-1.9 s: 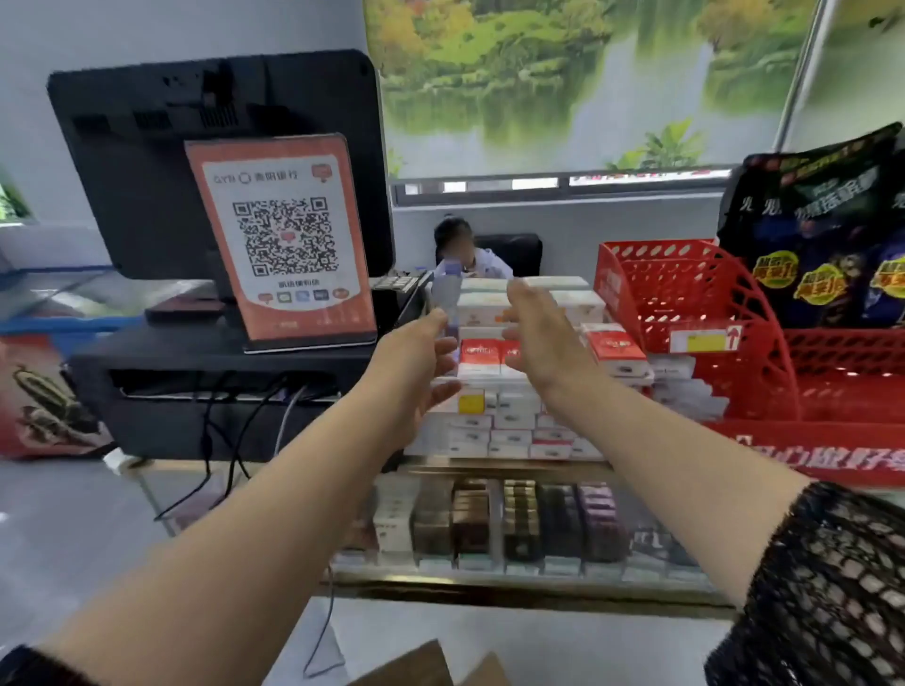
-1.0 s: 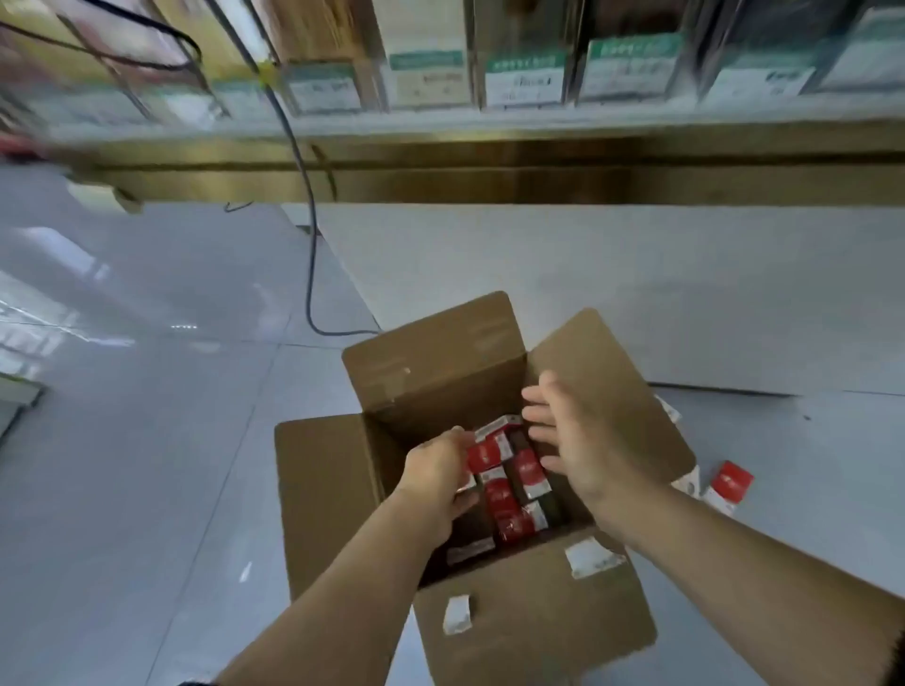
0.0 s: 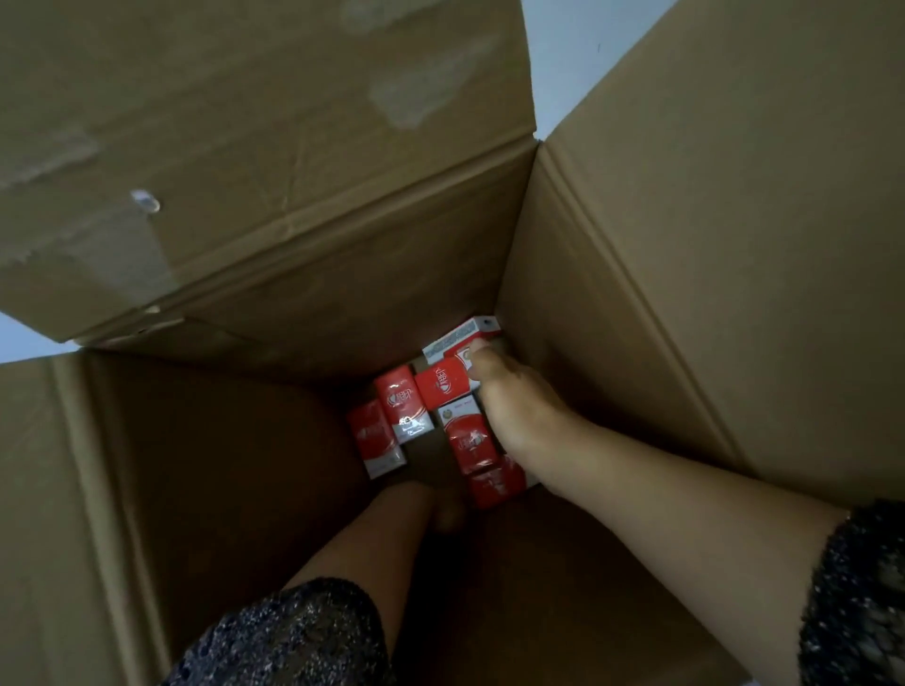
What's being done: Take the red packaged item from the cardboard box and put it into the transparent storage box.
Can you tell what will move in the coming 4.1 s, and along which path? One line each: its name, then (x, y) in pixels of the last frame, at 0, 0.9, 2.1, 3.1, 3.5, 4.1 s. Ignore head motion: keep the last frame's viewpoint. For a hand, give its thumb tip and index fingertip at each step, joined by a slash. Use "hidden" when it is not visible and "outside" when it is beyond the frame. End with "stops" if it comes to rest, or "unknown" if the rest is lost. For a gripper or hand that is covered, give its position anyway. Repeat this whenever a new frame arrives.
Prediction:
red and white tissue pack: (428, 489) (390, 340) hidden hidden hidden hidden
left hand: (464, 510)/(456, 496) (399, 360)/(399, 375) unknown
right hand: (468, 334)/(465, 358) (471, 194)/(447, 271) unknown

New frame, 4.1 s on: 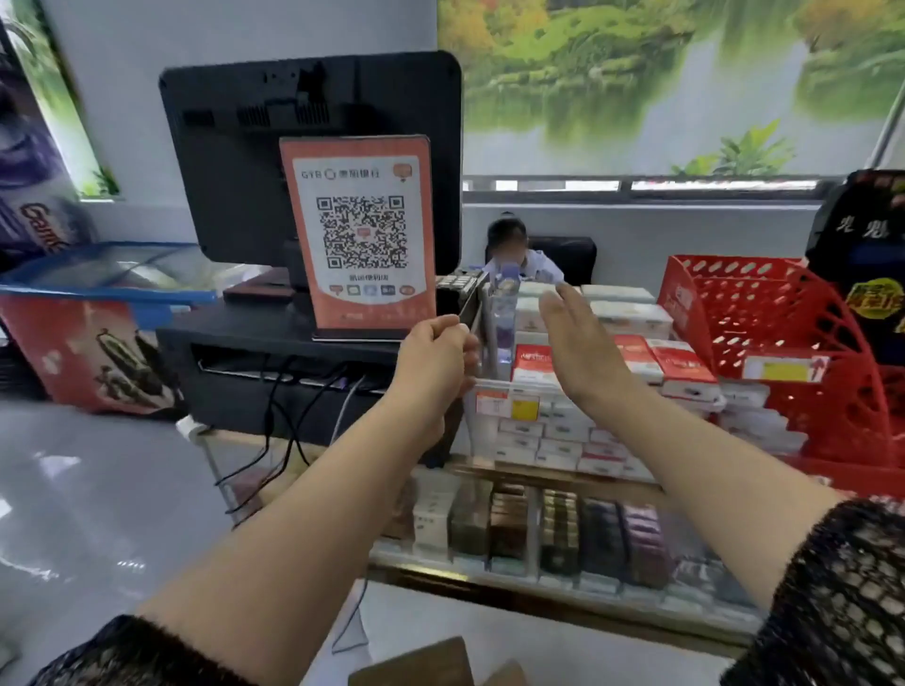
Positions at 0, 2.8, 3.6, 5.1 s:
red and white tissue pack: hidden outside outside (556, 314)
left hand: (456, 325)/(460, 315) outside outside (544, 314)/(531, 251)
right hand: (549, 290)/(546, 278) outside outside (526, 300)/(557, 289)

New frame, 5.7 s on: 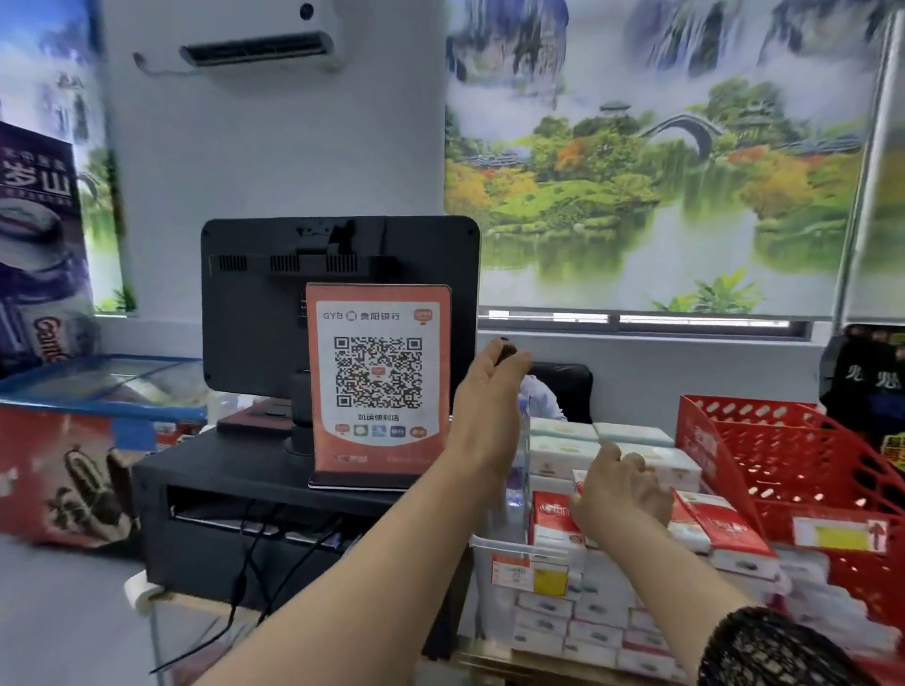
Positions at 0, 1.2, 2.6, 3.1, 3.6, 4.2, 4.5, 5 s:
left hand: (526, 355)/(527, 335) outside outside outside outside outside outside outside
right hand: (579, 486)/(607, 456) outside outside outside outside outside outside outside

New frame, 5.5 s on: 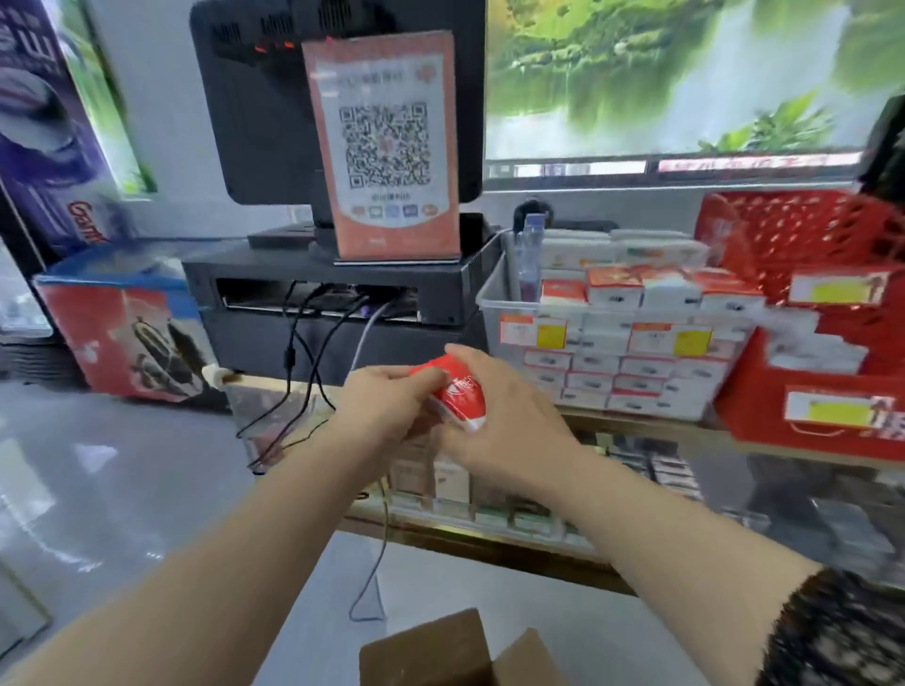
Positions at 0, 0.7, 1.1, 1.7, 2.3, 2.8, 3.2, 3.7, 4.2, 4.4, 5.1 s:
red and white tissue pack: (452, 390) (553, 227) (538, 267) (550, 274) (565, 285) stops
left hand: (445, 378)/(448, 387) (455, 128)/(476, 157) (431, 110)/(467, 125) (438, 126)/(473, 143) (466, 203)/(488, 214) (446, 440)/(476, 457) (427, 647)/(444, 659) outside outside outside outside
right hand: (428, 423)/(443, 338) (540, 224)/(547, 207) (536, 270)/(548, 253) (517, 258)/(567, 255) (568, 187)/(547, 203) (538, 421)/(510, 438) (499, 634)/(487, 661) outside outside outside outside

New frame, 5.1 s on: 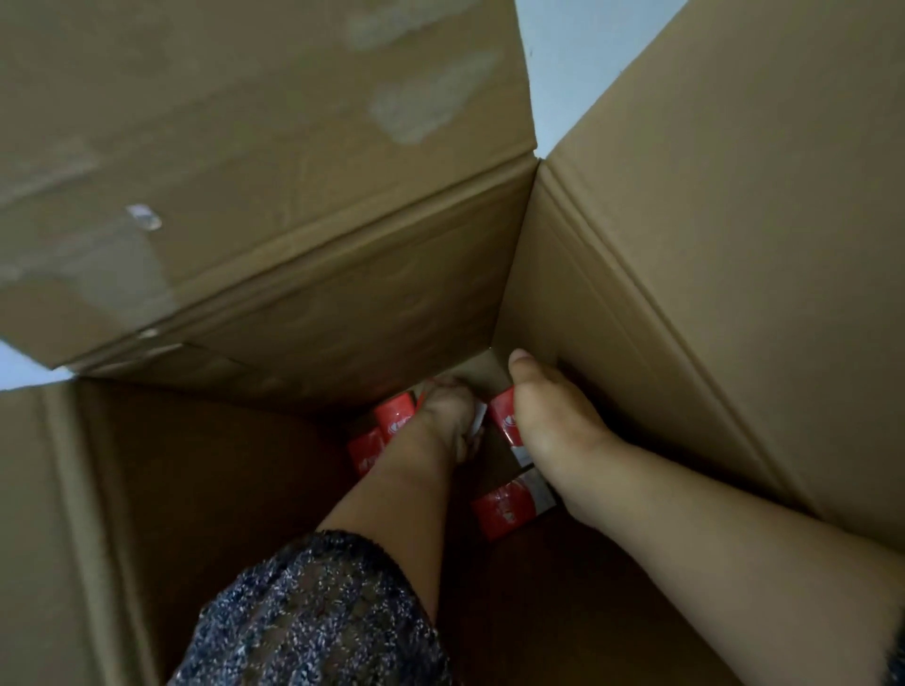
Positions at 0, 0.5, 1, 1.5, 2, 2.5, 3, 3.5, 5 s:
red and white tissue pack: (474, 423) (374, 402) hidden hidden hidden hidden hidden hidden hidden
left hand: (476, 385)/(489, 384) (375, 380)/(406, 391) unknown
right hand: (515, 345)/(511, 362) (501, 192)/(483, 264) unknown

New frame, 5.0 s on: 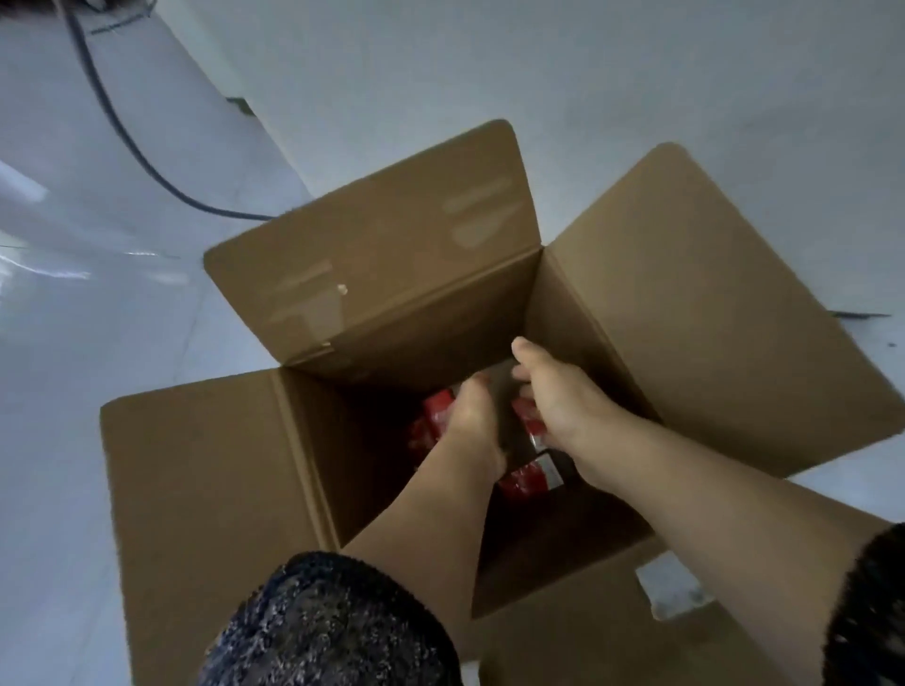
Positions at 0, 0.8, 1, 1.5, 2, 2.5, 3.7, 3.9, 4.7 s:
red and white tissue pack: (530, 421) (531, 412) (525, 407) (508, 394) (484, 375) hidden hidden hidden hidden
left hand: (495, 370)/(516, 382) (533, 406)/(543, 412) unknown
right hand: (510, 336)/(502, 370) (549, 383)/(534, 399) unknown

